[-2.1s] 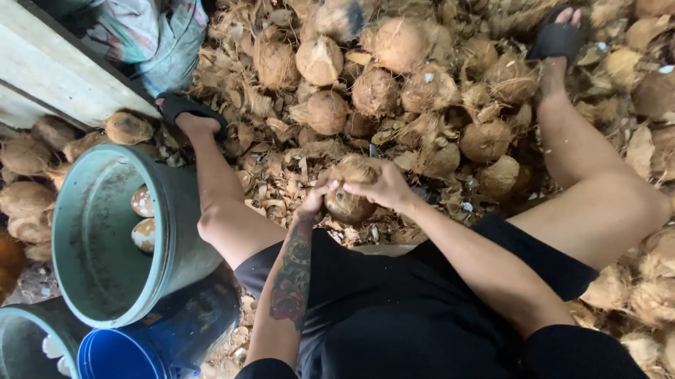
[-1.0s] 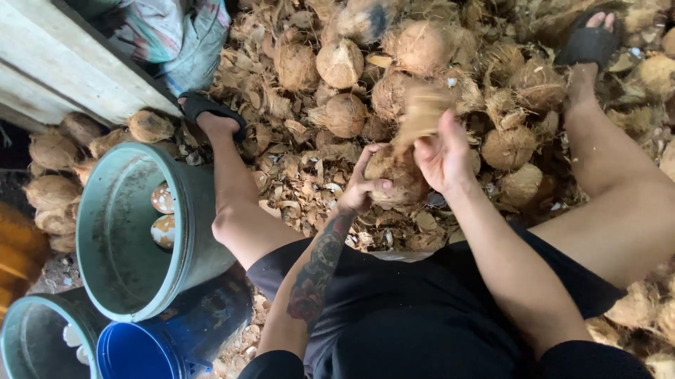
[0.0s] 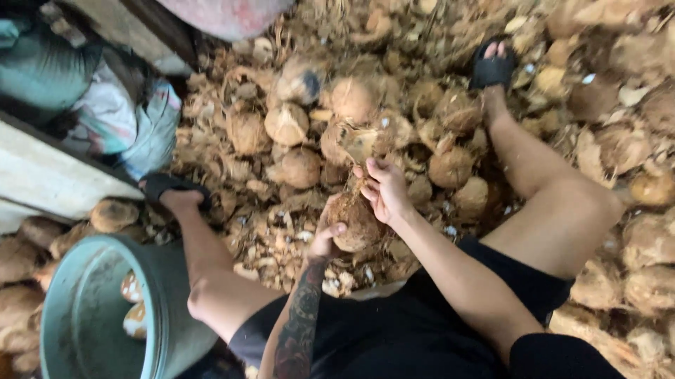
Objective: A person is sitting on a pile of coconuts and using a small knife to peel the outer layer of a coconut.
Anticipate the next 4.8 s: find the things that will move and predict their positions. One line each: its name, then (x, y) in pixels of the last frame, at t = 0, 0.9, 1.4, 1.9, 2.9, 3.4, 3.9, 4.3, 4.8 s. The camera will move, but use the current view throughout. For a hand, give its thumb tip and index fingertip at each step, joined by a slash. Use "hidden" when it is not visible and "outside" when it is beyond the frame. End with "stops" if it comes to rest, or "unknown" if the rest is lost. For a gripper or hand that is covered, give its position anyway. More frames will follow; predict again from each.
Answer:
coconut: (354, 222) (326, 232) (303, 231) (299, 225) (272, 221) (296, 223) (295, 232) (294, 228) (295, 227)
curved knife: hidden (367, 212) (367, 212) (370, 212) (304, 247) (302, 255) (309, 269) (304, 263) (377, 301)
piece of coconut husk: (361, 145) (450, 76) hidden hidden hidden hidden hidden hidden hidden
left hand: (349, 228)/(341, 195) (306, 227)/(320, 222) (268, 227)/(286, 218) (259, 222)/(283, 210) (251, 224)/(270, 199) (270, 219)/(282, 208) (272, 220)/(283, 211) (269, 216)/(287, 211) (263, 218)/(284, 211)
right hand: (366, 157)/(368, 162) (456, 84)/(462, 91) (405, 151)/(413, 163) (400, 232)/(403, 218) (344, 288)/(349, 287) (348, 287)/(358, 298) (354, 288)/(366, 291) (344, 277)/(360, 284) (338, 281)/(347, 297)

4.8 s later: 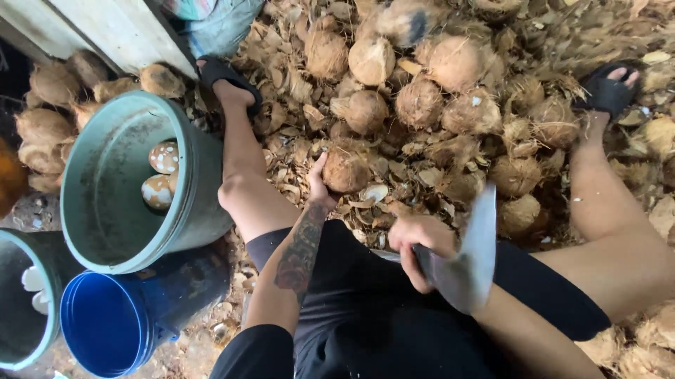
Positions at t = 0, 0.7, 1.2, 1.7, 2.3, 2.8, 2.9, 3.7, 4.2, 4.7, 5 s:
curved knife: (469, 263) (507, 275) (410, 191) (377, 200) (374, 193) (516, 203) (489, 274) (408, 209) (404, 207) (590, 243) (414, 208)
right hand: (396, 233)/(399, 251) (405, 270)/(409, 265) (393, 257)/(401, 267) (383, 247)/(390, 250) (388, 234)/(399, 238) (414, 243)/(425, 247) (400, 235)/(405, 238) (398, 235)/(401, 245) (402, 224)/(405, 230) (430, 220)/(432, 233) (406, 239)/(411, 247)

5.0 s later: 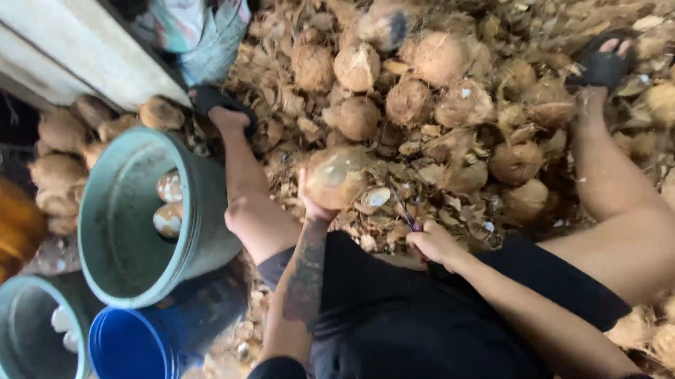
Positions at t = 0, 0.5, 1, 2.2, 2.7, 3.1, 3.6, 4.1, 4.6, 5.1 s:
curved knife: (405, 212) (375, 202) (556, 279) (463, 180) (392, 211) (502, 259) (400, 178) (398, 189) (391, 205) (580, 213)
left hand: (304, 162)/(331, 156) (305, 160)/(325, 152) (320, 162)/(334, 161) (332, 174)/(333, 164) (319, 162)/(332, 161) (320, 159)/(343, 157) (301, 161)/(326, 157) (314, 164)/(335, 163) stops
right hand: (405, 242)/(411, 250) (388, 235)/(400, 245) (411, 239)/(413, 243) (408, 240)/(417, 244) (401, 259)/(420, 270) (410, 291)/(411, 287) (402, 242)/(412, 248) (408, 239)/(421, 243) (399, 246)/(410, 256) (442, 281)/(458, 272)

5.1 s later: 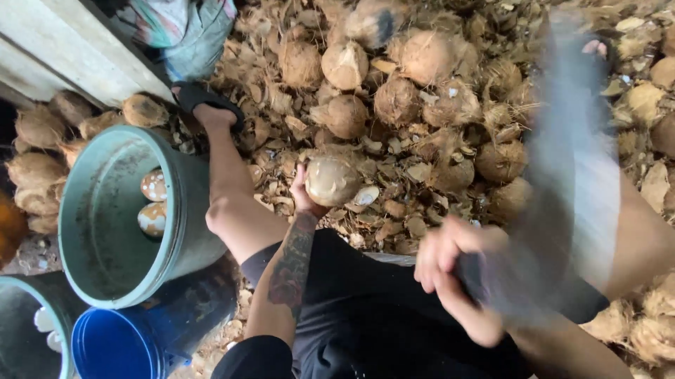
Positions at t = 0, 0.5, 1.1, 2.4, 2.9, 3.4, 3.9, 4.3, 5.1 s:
coconut: (331, 180) (327, 181) (328, 176) (322, 182) (332, 179) (321, 170) (315, 184) (334, 180) (325, 179)
curved knife: (559, 211) (376, 197) (385, 203) (388, 203) (370, 200) (405, 153) (387, 211) (451, 246) (389, 223)
left hand: (304, 167)/(329, 163) (297, 170)/(318, 163) (289, 171)/(315, 161) (296, 166)/(313, 162) (310, 170)/(321, 163) (292, 159)/(312, 153) (289, 161)/(313, 155) (308, 161)/(328, 163) (292, 163)/(316, 158)
right hand: (429, 282)/(444, 272) (375, 242)/(378, 236) (386, 242)/(393, 246) (389, 229)/(400, 243) (377, 238)/(383, 244) (375, 201)/(384, 203) (381, 236)/(397, 248) (380, 240)/(385, 245) (380, 248)/(385, 232)

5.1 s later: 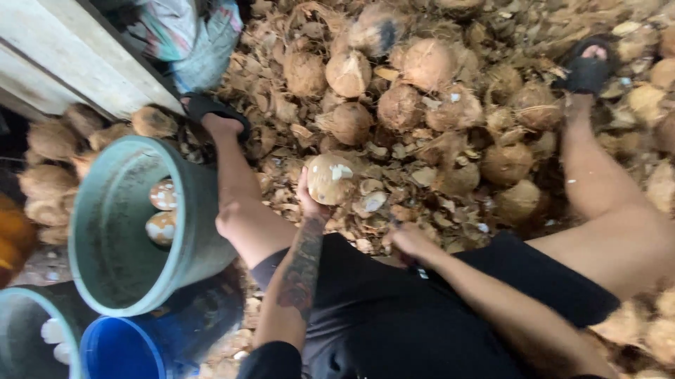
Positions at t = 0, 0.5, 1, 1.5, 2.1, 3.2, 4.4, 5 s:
curved knife: (394, 221) (415, 207) (425, 154) (374, 200) (393, 210) (462, 236) (391, 204) (390, 211)
left hand: (299, 163)/(322, 158) (307, 167)/(327, 163) (318, 162)/(338, 164) (319, 164)/(335, 161) (313, 159)/(330, 160) (322, 161)/(338, 167) (302, 163)/(323, 156) (307, 165)/(329, 159)
right hand: (386, 246)/(391, 231) (393, 245)/(402, 245) (412, 219)/(414, 225) (390, 245)/(403, 260) (394, 234)/(401, 242) (397, 235)/(408, 240) (393, 239)/(402, 247) (398, 243)/(408, 247)

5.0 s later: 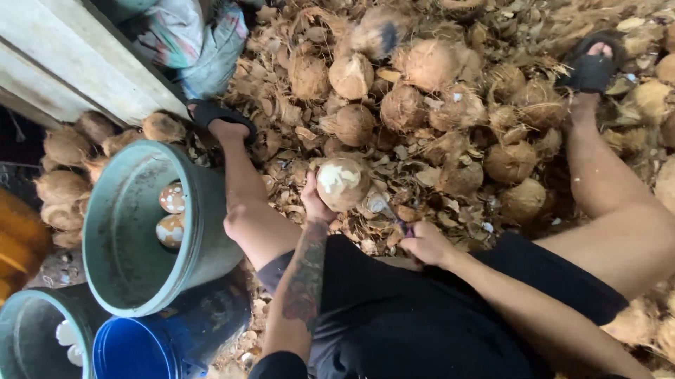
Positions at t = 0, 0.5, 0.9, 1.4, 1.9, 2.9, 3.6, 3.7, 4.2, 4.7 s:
curved knife: (392, 215) (372, 201) (400, 175) (376, 200) (392, 203) (499, 251) (452, 272) (374, 212) (514, 275) (394, 191)
left hand: (310, 171)/(332, 165) (324, 166)/(336, 162) (309, 171)/(327, 171) (310, 166)/(333, 165) (301, 171)/(327, 162) (315, 172)/(337, 173) (314, 169)/(337, 174) (315, 168)/(338, 172) (320, 172)/(338, 176) (312, 178)/(327, 169)
right hand: (401, 247)/(411, 251) (388, 236)/(393, 241) (395, 245)/(398, 245) (391, 247)/(398, 253) (389, 241)/(403, 250) (388, 230)/(394, 229) (393, 239)/(400, 242) (392, 246)/(399, 248) (397, 244)/(401, 248) (390, 238)/(390, 237)

